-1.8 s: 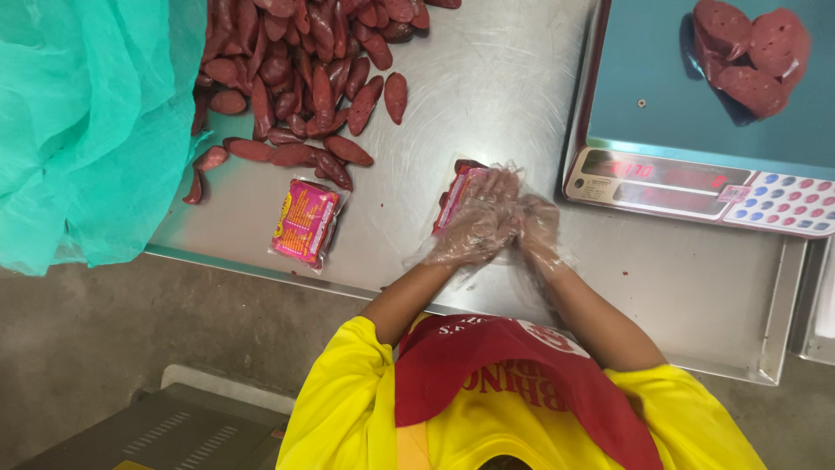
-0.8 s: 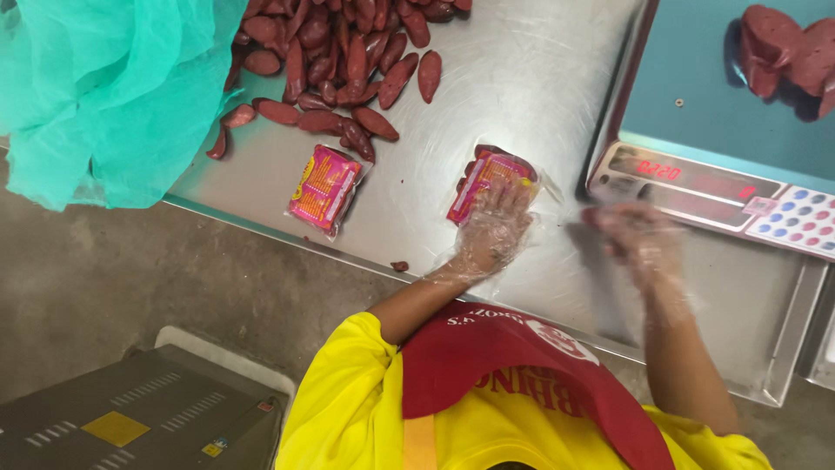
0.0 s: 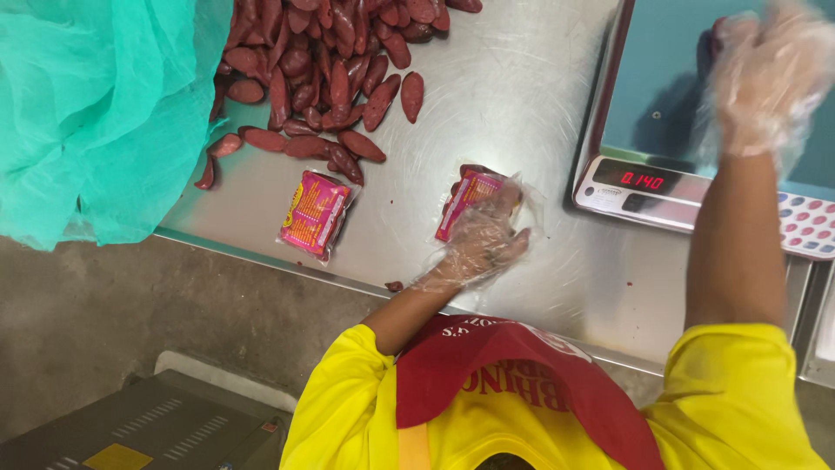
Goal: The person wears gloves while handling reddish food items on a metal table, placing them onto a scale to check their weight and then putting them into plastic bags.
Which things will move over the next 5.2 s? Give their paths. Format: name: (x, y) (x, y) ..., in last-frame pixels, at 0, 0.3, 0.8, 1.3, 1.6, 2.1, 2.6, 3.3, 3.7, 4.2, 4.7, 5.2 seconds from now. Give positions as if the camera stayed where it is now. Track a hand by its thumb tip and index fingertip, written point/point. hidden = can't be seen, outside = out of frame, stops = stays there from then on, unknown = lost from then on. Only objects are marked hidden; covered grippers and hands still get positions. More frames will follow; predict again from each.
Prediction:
red sausage slice: hidden hidden (799, 42) (815, 35) (805, 56) hidden hidden hidden hidden hidden hidden hidden
red sausage slice: hidden (726, 67) (726, 67) (726, 67) (726, 67) (726, 67) (732, 63) (558, 256) (546, 243) hidden hidden hidden
left hand: (521, 235)/(513, 194) (526, 221)/(515, 183) (534, 226)/(523, 183) (532, 226)/(514, 170) (527, 221)/(519, 179) (543, 219)/(537, 178) (524, 231)/(510, 182) (541, 234)/(535, 192) (543, 241)/(537, 196) (543, 247)/(537, 196) (545, 245)/(544, 201) (540, 240)/(525, 186)
right hand: (723, 58)/(719, 59) (712, 103)/(736, 78) (517, 223)/(510, 211) (765, 43)/(780, 54) (710, 114)/(721, 121) (518, 193)/(517, 185) (738, 84)/(775, 48) (559, 272)/(558, 243) (538, 242)/(524, 231) (535, 245)/(521, 229) (508, 217)/(499, 200) (821, 83)/outside

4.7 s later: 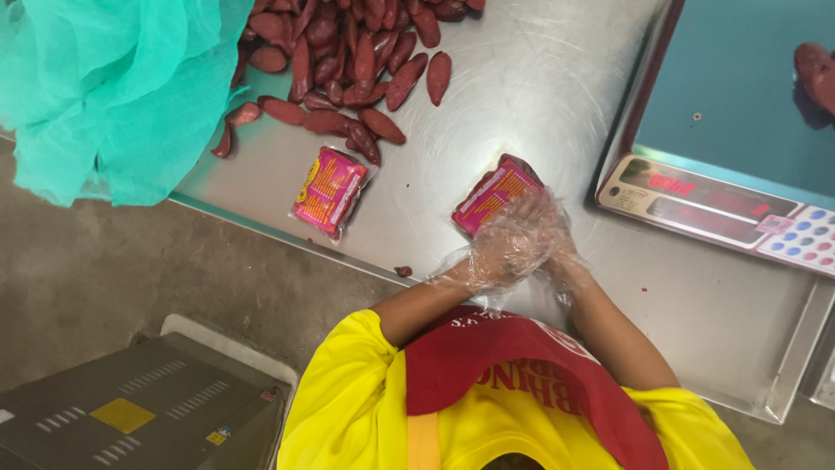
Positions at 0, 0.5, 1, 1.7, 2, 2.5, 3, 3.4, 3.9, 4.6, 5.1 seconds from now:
pink printed plastic bag: (498, 198) (497, 202) (494, 202) (499, 201) (489, 205) (486, 204) (492, 205) (494, 203) (515, 225) (552, 247) (526, 272)
red sausage slice: hidden outside (797, 141) hidden hidden hidden hidden hidden hidden hidden hidden
red sausage slice: (817, 76) (817, 76) (817, 76) (817, 76) (817, 76) (650, 190) hidden hidden hidden hidden hidden
left hand: (550, 245)/(552, 201) (546, 240)/(533, 185) (551, 237)/(545, 191) (551, 241)/(552, 201) (543, 233)/(526, 181) (539, 227)/(543, 193) (551, 246)/(552, 203) (551, 238)/(559, 205) (527, 167)/(529, 175) (534, 255)/(546, 214) (477, 288)/(489, 252)
right hand: (514, 215)/(506, 198) outside (802, 176)/(798, 188) (526, 227)/(524, 213) (664, 144)/(664, 132) (661, 200)/(661, 213) (546, 214)/(537, 205) (542, 203)/(528, 198) (512, 256)/(510, 254) (683, 180)/(669, 157) (541, 280)/(534, 271)

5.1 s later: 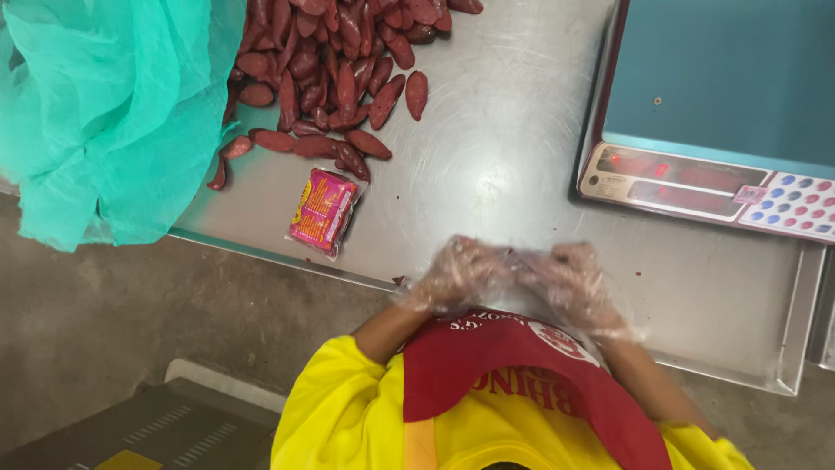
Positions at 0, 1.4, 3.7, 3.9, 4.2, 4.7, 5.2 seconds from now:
pink printed plastic bag: (517, 268) (312, 203) (311, 234) stops
handful of red sausage slices: hidden hidden hidden (435, 30) (432, 3) (424, 50) (437, 113)
handful of red sausage slices: hidden hidden (409, 110) (413, 109) (453, 121) (385, 93) outside
left hand: (471, 287)/(479, 252) (304, 189)/(298, 196) (413, 141)/(401, 103) (424, 135)/(409, 96) (437, 128)/(437, 124) (367, 109)/(364, 94) outside
right hand: (534, 276)/(526, 268) (420, 168)/(415, 152) unknown

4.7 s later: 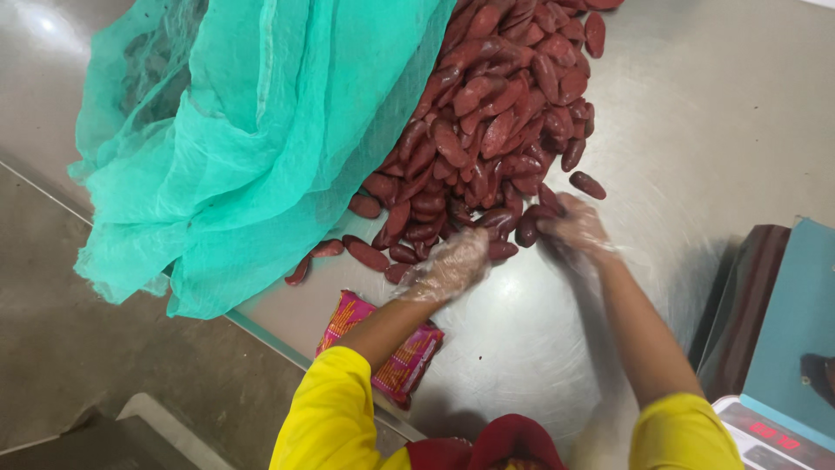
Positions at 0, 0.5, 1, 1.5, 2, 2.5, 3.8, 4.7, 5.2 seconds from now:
pink printed plastic bag: hidden hidden hidden hidden outside outside outside (653, 458) (519, 334)
handful of red sausage slices: (539, 217) (531, 278) (502, 327) (569, 388) outside outside outside outside hidden
handful of red sausage slices: (496, 248) (426, 125) (486, 115) (521, 99) (749, 263) (776, 305) stops
left hand: (476, 260)/(475, 241) (441, 149)/(432, 127) (489, 148)/(498, 127) (542, 131)/(538, 116) (780, 330)/(800, 296) (818, 299)/(784, 282) (560, 399)/(557, 409) (619, 416)/(650, 446) (548, 366)/(537, 360)
right hand: (544, 218)/(546, 204) (523, 290)/(538, 272) (495, 330)/(499, 311) (582, 420)/(565, 371) outside outside outside outside (825, 423)/outside

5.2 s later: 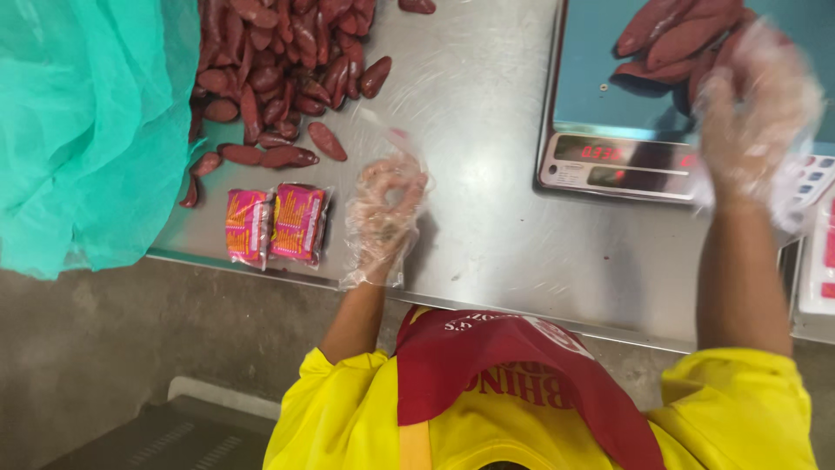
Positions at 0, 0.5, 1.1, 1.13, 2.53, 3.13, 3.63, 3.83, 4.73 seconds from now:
pink printed plastic bag: (391, 163) (453, 201) (457, 197) (461, 192) (461, 203) stops
left hand: (427, 179)/(419, 180) (506, 258)/(502, 223) (489, 222)/(497, 197) (491, 226)/(499, 197) (502, 233)/(491, 203) (500, 231)/(508, 197) (505, 236)/(508, 196) (508, 237)/(507, 195) (501, 218)/(505, 193)
right hand: (706, 94)/(729, 65) (708, 157)/(727, 139) (509, 250)/(505, 238) (501, 254)/(495, 245) (727, 125)/(745, 101) (477, 232)/(473, 215) (619, 127)/(614, 122) (687, 48)/(694, 10) (519, 248)/(513, 226)

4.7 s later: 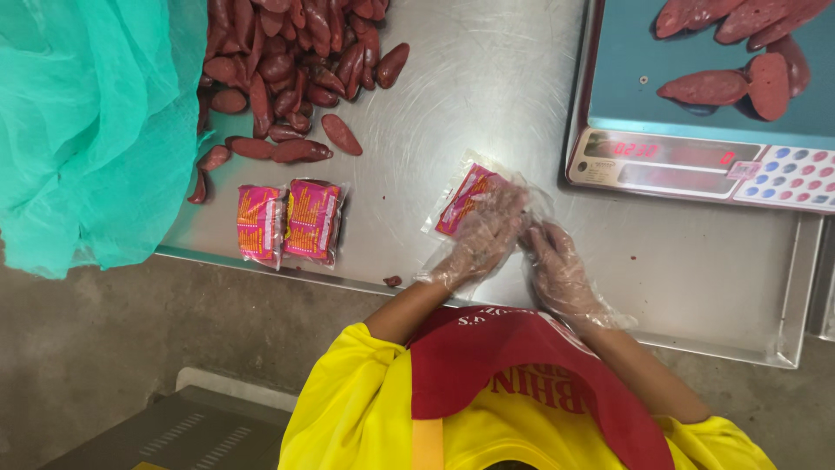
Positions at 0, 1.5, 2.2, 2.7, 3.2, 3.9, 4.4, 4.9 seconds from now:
red sausage slice: hidden (758, 7) (551, 251) (529, 231) hidden hidden hidden hidden
red sausage slice: (705, 87) (705, 87) (705, 87) (705, 87) (705, 87) (539, 233) hidden hidden
left hand: (512, 218)/(516, 193) (513, 228)/(518, 201) (521, 218)/(519, 189) (527, 241)/(533, 202) (511, 243)/(514, 194) (507, 230)/(513, 200) (532, 234)/(530, 194) (534, 228)/(517, 185)
right hand: (531, 251)/(525, 229) (698, 101)/(714, 62) (564, 262)/(571, 254) (533, 231)/(525, 230) (640, 154)/(653, 137) (573, 245)/(573, 227) (508, 226)/(499, 208) (743, 101)/(770, 58)

